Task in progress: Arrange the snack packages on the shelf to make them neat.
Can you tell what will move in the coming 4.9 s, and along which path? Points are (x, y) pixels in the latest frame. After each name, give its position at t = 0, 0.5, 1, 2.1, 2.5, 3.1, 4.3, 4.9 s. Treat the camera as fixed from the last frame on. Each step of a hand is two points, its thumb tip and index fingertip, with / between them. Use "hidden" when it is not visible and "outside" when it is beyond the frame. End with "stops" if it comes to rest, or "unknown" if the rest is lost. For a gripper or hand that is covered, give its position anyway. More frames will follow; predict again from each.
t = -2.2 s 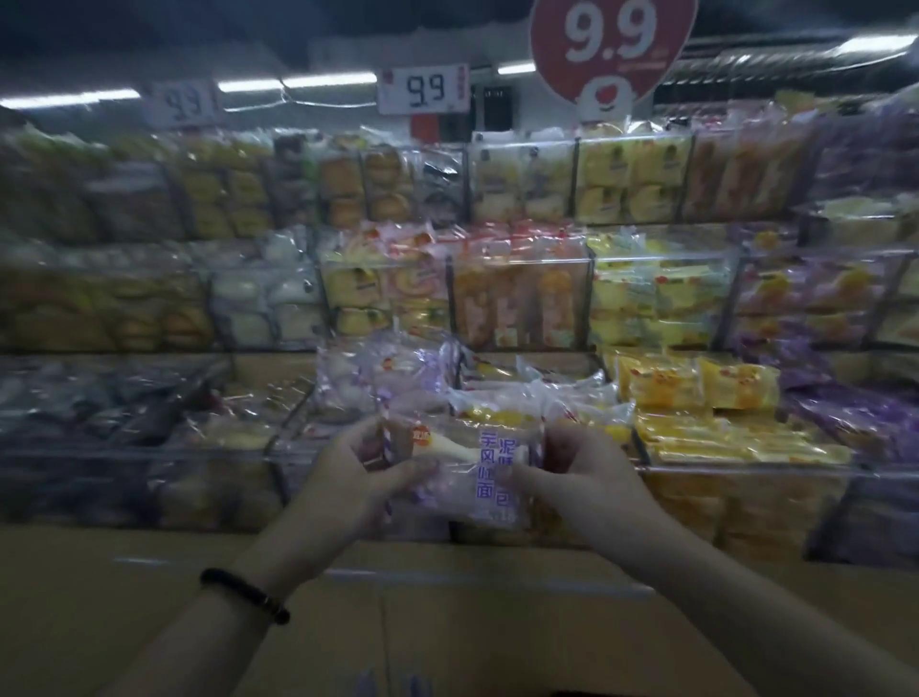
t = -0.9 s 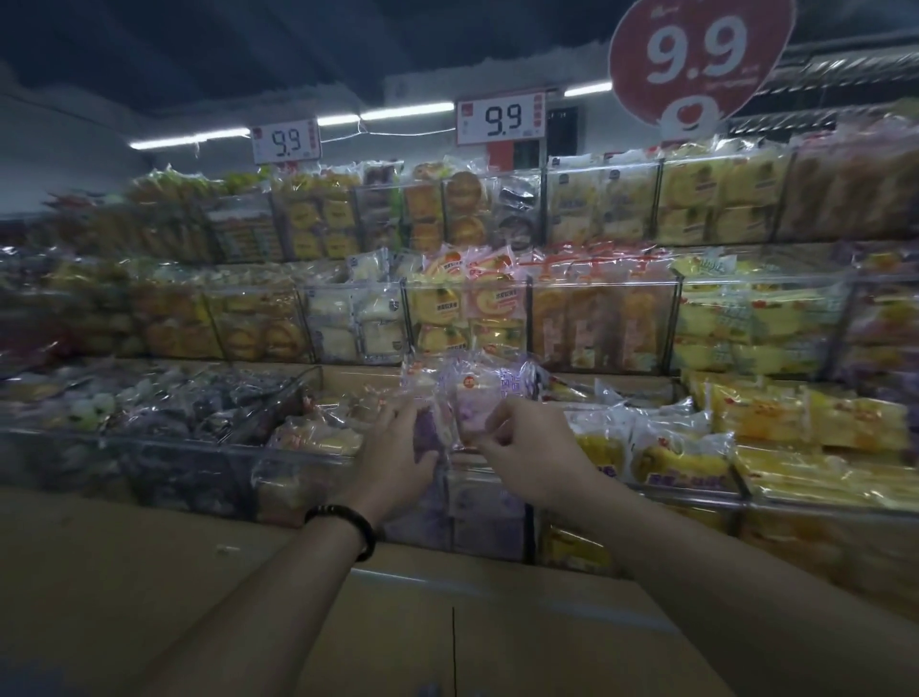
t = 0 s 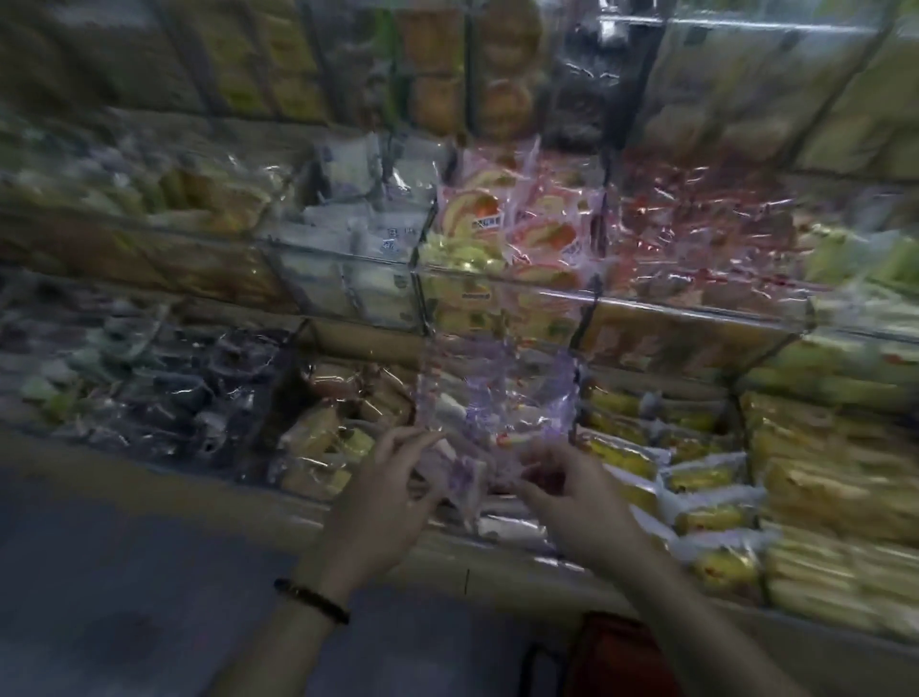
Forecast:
left hand: (441, 489)/(443, 435) (419, 414)/(428, 396) (459, 342)/(457, 343) (460, 344)/(489, 344) (457, 349)/(495, 351) (474, 349)/(477, 352) (451, 369)/(486, 361) (461, 369)/(488, 364)
right hand: (519, 485)/(516, 471) (544, 425)/(546, 418) (533, 372)/(526, 360) (567, 362)/(566, 360) (536, 377)/(545, 364) (549, 370)/(539, 365) (526, 385)/(528, 370) (526, 385)/(523, 375)

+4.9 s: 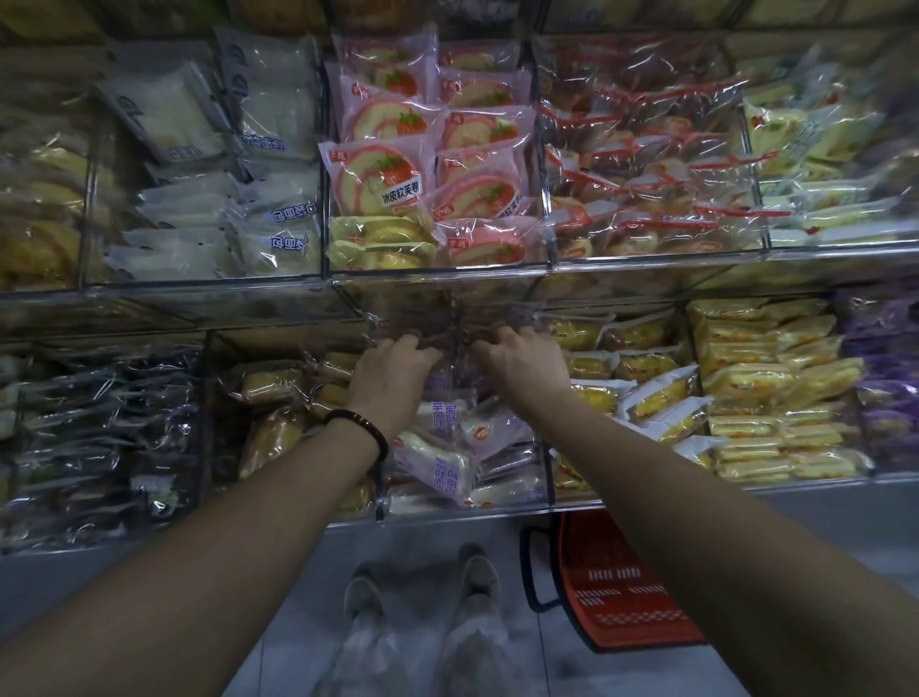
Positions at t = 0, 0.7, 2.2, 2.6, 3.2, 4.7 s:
clear bread packet with purple print: (434, 466) (434, 466) (434, 466) (422, 452) (415, 427) (420, 424)
clear bread packet with purple print: (497, 430) (495, 417) (499, 384) stops
left hand: (415, 365)/(441, 347) (422, 411)/(444, 381) (391, 405)/(392, 383) (401, 453)/(391, 436) (399, 439)/(380, 398) (441, 494)/(432, 494)
right hand: (488, 363)/(480, 350) (500, 438)/(483, 404) (478, 453)/(499, 428) (463, 470)/(457, 457) (459, 429)/(460, 415) (498, 478)/(501, 469)

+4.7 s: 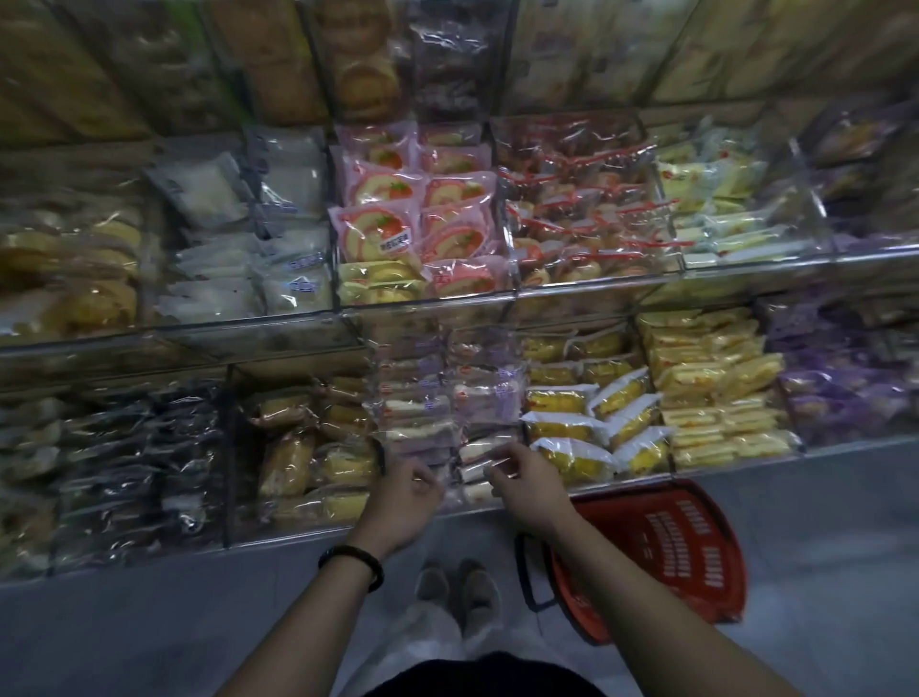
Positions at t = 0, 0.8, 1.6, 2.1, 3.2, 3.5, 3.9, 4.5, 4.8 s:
yellow cake packet with white edges: (620, 392) (613, 400) (596, 412) stops
left hand: (440, 486)/(433, 487) (574, 420)/(572, 413) (550, 347)/(544, 356) (558, 327)/(545, 335) (566, 361)/(567, 366) (562, 362)/(562, 370) (559, 355)/(557, 358) (569, 369)/(576, 372) (569, 387)/(571, 390)
right hand: (487, 469)/(489, 463) (630, 391)/(631, 383) (609, 358)/(588, 338) (612, 340)/(597, 328) (619, 363)/(616, 356) (614, 371)/(614, 368) (614, 365)/(606, 367) (634, 396)/(617, 380) (611, 397)/(609, 388)

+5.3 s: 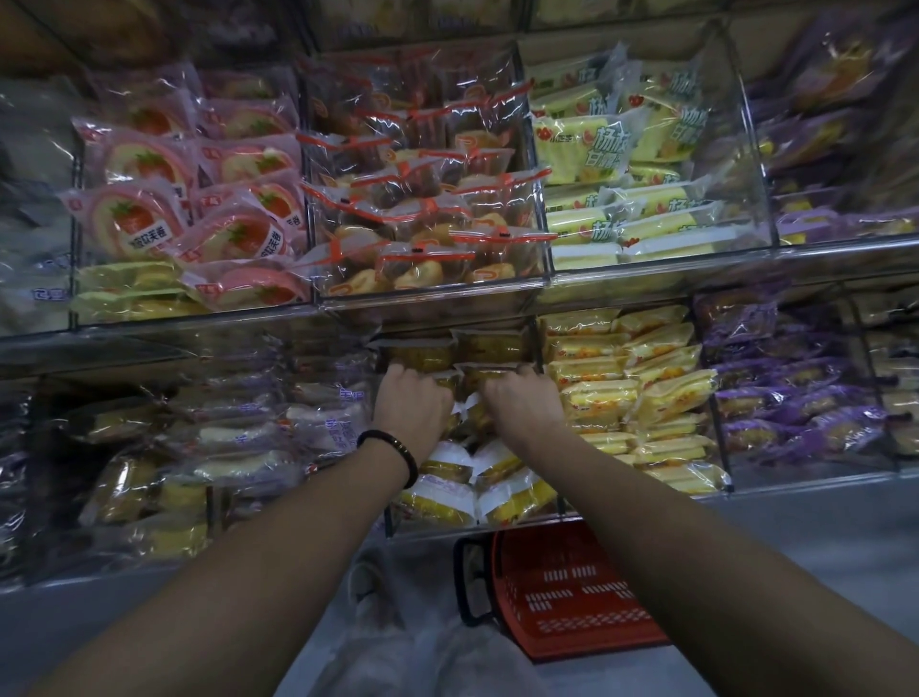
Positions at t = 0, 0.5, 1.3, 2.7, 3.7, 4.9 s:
yellow cake packet with white edges: (517, 497) (517, 497) (517, 497) (517, 497) (510, 500) (501, 479)
yellow cake packet with white edges: (495, 463) (495, 463) (495, 463) (493, 444) (507, 440) (508, 438)
yellow cake packet with white edges: hidden hidden (437, 423) (418, 422) stops
left hand: (427, 402)/(424, 412) (448, 406)/(433, 406) (434, 424)/(453, 417) (427, 445)/(428, 450) (445, 539)/(443, 491) (443, 501)/(449, 471)
right hand: (505, 405)/(496, 393) (499, 414)/(478, 377) (524, 446)/(503, 420) (502, 448)/(495, 417) (529, 525)/(507, 474) (499, 494)/(509, 465)

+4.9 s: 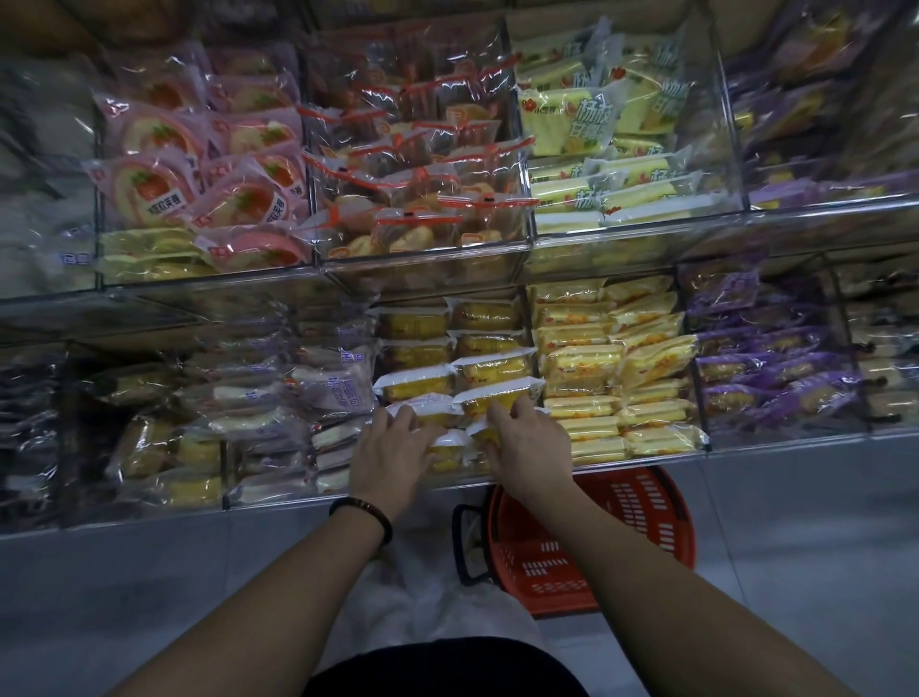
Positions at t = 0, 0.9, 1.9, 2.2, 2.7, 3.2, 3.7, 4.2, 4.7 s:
yellow cake packet with white edges: (438, 451) (439, 455) (438, 458) (415, 454) (412, 433) (406, 453) stops
left hand: (437, 454)/(443, 428) (437, 443)/(444, 426) (435, 481)/(430, 468) (404, 504)/(420, 468) (416, 453)/(432, 421) (367, 434)/(388, 412) (380, 417)/(391, 418) (384, 402)/(392, 409) (395, 463)/(408, 413)
right hand: (489, 448)/(498, 422) (488, 448)/(495, 420) (507, 474)/(513, 464) (431, 500)/(434, 468) (442, 470)/(441, 425) (452, 472)/(438, 430) (439, 472)/(433, 431) (449, 464)/(437, 442) (429, 456)/(432, 428)

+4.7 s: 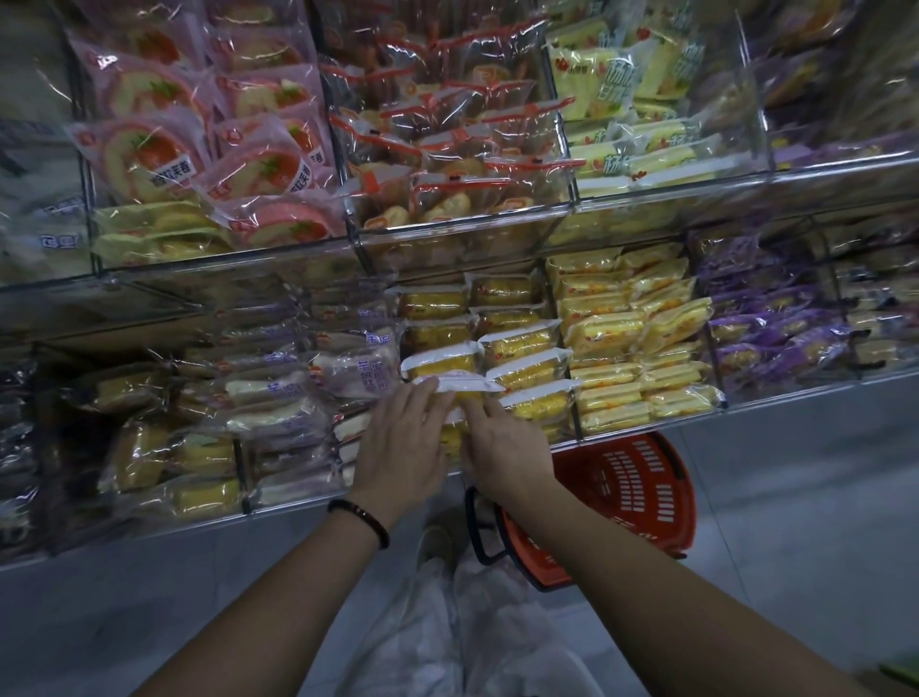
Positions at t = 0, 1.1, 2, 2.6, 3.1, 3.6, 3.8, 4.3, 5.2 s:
left hand: (435, 446)/(444, 393) (445, 451)/(435, 389) (439, 436)/(434, 384) (442, 429)/(439, 400) (452, 459)/(455, 445) (498, 454)/(499, 424) (517, 444)/(517, 429) (636, 354)/(632, 343) (621, 292)/(606, 268)
right hand: (469, 436)/(469, 407) (467, 394)/(466, 380) (477, 376)/(467, 365) (502, 416)/(495, 407) (563, 470)/(567, 445) (511, 445)/(525, 410) (539, 435)/(549, 421) (709, 308)/(698, 298) (667, 255)/(646, 247)

